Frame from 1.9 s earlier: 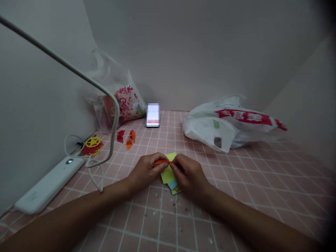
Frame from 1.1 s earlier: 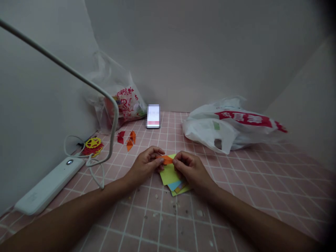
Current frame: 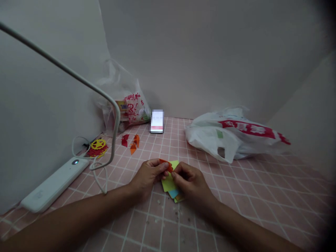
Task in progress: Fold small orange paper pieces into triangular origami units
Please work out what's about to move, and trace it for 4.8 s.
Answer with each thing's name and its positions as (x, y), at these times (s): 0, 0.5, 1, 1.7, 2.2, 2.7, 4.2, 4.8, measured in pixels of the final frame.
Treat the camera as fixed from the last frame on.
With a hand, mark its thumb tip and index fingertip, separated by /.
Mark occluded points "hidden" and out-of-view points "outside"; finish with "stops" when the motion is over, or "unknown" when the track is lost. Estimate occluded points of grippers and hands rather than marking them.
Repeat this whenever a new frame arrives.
small folded orange paper: (167, 166) (167, 166) (168, 162) (171, 175) (172, 171) (172, 176) (167, 168) (167, 166)
left hand: (171, 163)/(170, 167) (166, 158)/(165, 164) (169, 159)/(169, 163) (173, 165)/(169, 172) (172, 163)/(169, 170) (173, 168)/(169, 172) (172, 162)/(166, 169) (171, 162)/(165, 170)

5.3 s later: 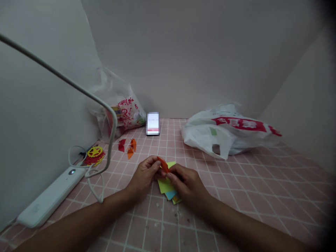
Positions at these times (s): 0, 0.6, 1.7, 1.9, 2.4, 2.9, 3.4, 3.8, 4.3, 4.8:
left hand: (164, 161)/(164, 165) (165, 163)/(165, 167) (167, 168)/(166, 163) (168, 171)/(165, 164) (167, 171)/(162, 158) (168, 171)/(166, 160) (166, 171)/(163, 161) (162, 170)/(162, 164) (162, 172)/(166, 162) (161, 175)/(167, 164)
right hand: (168, 174)/(167, 180) (168, 170)/(169, 179) (170, 174)/(169, 178) (171, 174)/(169, 178) (172, 174)/(170, 177) (172, 172)/(172, 177) (170, 174)/(167, 166) (168, 175)/(168, 168) (170, 173)/(170, 171) (169, 174)/(172, 176)

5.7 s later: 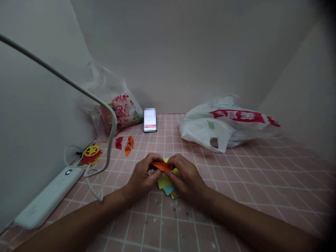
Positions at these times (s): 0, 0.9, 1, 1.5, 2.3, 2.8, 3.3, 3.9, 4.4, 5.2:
left hand: (159, 170)/(163, 163) (159, 170)/(162, 166) (159, 171)/(162, 167) (164, 167)/(164, 167) (164, 164)/(161, 166) (163, 164)/(160, 163) (165, 169)/(164, 164) (163, 166)/(161, 164) stops
right hand: (167, 170)/(167, 170) (167, 171)/(165, 169) (166, 172)/(165, 168) (169, 167)/(168, 171) (166, 167)/(169, 166) (167, 166)/(170, 163) (168, 169)/(170, 167) (168, 168)/(171, 163) (168, 167)/(169, 163) (172, 168)/(171, 171)

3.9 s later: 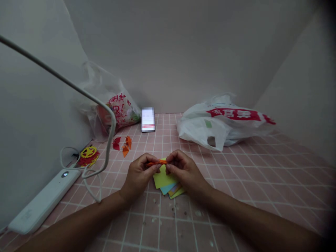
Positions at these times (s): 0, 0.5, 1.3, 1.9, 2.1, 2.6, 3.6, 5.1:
right hand: (166, 167)/(169, 163) (165, 167)/(166, 163) (169, 167)/(168, 171) (167, 168)/(166, 173) (168, 167)/(166, 172) (166, 168)/(166, 169) (164, 166)/(168, 163) (165, 164)/(168, 162)

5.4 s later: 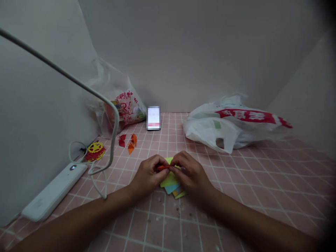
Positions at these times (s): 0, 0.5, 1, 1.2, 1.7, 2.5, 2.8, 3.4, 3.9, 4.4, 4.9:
small folded orange paper: (164, 167) (172, 165) (170, 168) (170, 168) (170, 169) (169, 170) (170, 172) (171, 176) (172, 175) (171, 177) (173, 179)
left hand: (167, 170)/(167, 169) (165, 161)/(167, 157) (170, 168)/(165, 169) (169, 166)/(166, 169) (170, 167)/(167, 168) (170, 165)/(166, 164) (171, 167)/(166, 165) (174, 171)/(168, 168) (174, 170)/(168, 168) (175, 172)/(168, 170) (175, 173)/(169, 178)

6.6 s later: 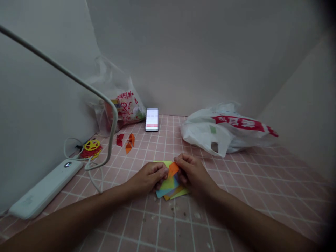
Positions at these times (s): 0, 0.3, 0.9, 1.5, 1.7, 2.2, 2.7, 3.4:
small folded orange paper: (173, 169) (172, 171) (167, 163) (162, 167) (164, 174) (168, 178) (170, 183) (170, 186)
left hand: (169, 169)/(165, 177) (167, 174)/(174, 167) (169, 163)/(166, 164) (169, 169)/(164, 168) (169, 175)/(167, 170) (169, 179)/(166, 180) (169, 181)/(168, 185) (170, 182)/(170, 180)
right hand: (172, 157)/(180, 166) (172, 160)/(176, 169) (171, 163)/(172, 166) (165, 167)/(169, 171) (168, 175)/(168, 180) (172, 183)/(171, 188) (175, 184)/(174, 191) (171, 184)/(173, 192)

